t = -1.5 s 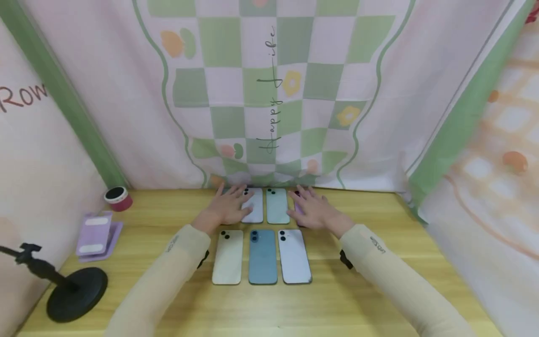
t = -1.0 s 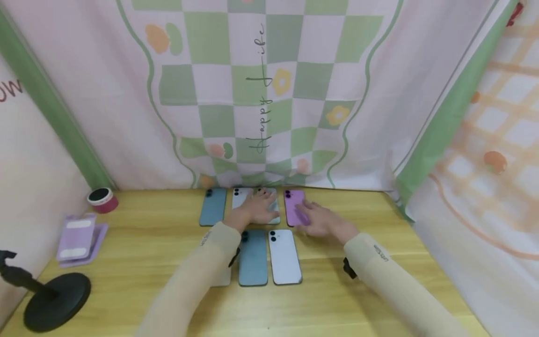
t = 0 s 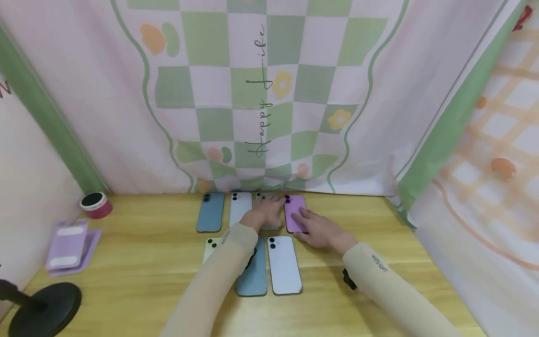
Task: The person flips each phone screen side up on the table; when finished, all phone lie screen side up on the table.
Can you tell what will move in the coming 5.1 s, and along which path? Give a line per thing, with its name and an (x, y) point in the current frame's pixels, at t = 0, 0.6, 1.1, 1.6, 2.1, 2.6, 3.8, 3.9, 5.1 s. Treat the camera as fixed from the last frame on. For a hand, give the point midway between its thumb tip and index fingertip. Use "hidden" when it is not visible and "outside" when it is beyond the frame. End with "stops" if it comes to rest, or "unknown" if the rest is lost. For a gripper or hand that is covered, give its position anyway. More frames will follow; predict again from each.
left hand: (296, 210) (299, 213) (299, 212) (298, 212) (298, 200) (298, 196) (296, 200) (297, 200) (313, 198)

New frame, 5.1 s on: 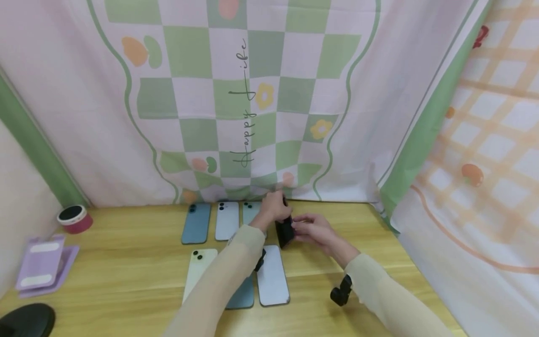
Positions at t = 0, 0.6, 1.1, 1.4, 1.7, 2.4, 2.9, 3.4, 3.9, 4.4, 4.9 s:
left hand: (299, 205) (297, 207) (297, 223) (296, 222) (296, 222) (294, 218) (269, 208) (261, 211) (261, 210) (258, 204) (257, 199)
right hand: (304, 222) (310, 228) (311, 230) (305, 230) (304, 233) (303, 232) (279, 225) (264, 230) stops

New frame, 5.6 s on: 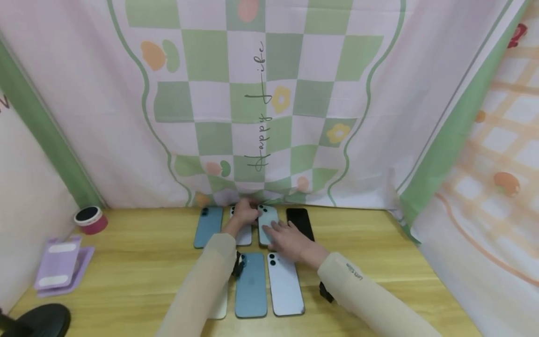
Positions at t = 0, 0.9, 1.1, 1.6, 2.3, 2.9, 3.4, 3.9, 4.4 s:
left hand: (272, 208) (278, 201) (281, 202) (289, 210) (280, 217) (279, 222) (278, 221) (280, 221) (273, 216)
right hand: (277, 235) (287, 225) (288, 226) (294, 230) (295, 231) (285, 234) (283, 238) (283, 237) (274, 234)

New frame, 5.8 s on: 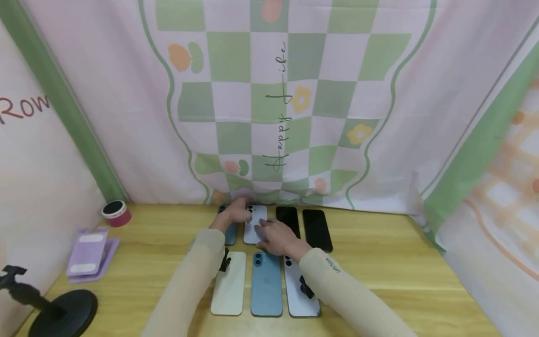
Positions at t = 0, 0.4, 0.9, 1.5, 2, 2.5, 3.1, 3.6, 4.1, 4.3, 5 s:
left hand: (262, 209) (262, 204) (263, 206) (261, 204) (264, 204) (273, 205) (278, 205) (267, 215) (264, 218) stops
right hand: (266, 236) (267, 234) (268, 234) (274, 221) (277, 221) (275, 223) (282, 225) (284, 228) (273, 232) (274, 233) (272, 240)

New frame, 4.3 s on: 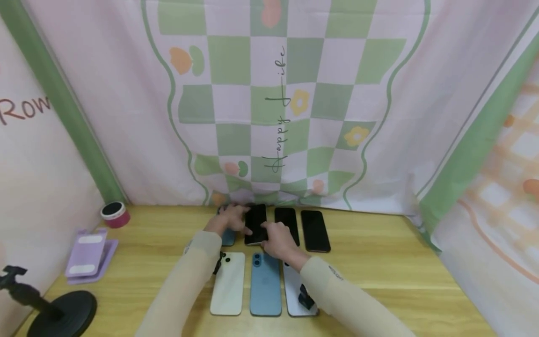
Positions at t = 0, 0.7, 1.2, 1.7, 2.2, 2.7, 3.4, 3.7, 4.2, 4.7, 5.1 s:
left hand: (263, 219) (263, 219) (246, 215) (237, 216) (236, 215) (235, 215) (239, 202) (232, 206) (230, 210) (231, 206) (239, 202)
right hand: (272, 233) (271, 241) (262, 235) (244, 237) (233, 233) (236, 237) (236, 237) (236, 235) (236, 235) (242, 218) (244, 219)

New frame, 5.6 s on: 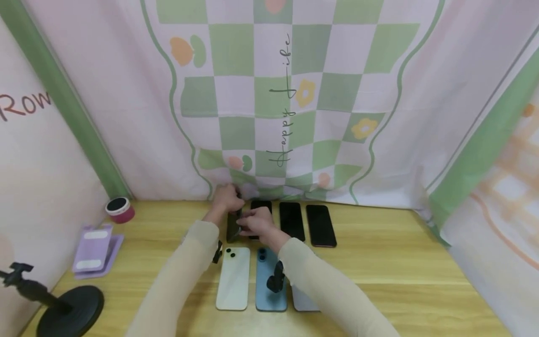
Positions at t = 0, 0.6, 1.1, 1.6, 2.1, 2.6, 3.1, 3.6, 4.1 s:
left hand: (250, 201) (243, 210) (241, 213) (242, 214) (243, 212) (288, 223) (308, 256) (309, 259) (312, 248)
right hand: (249, 219) (252, 222) (248, 225) (246, 230) (255, 222) (288, 248) (309, 288) (311, 297) (312, 293)

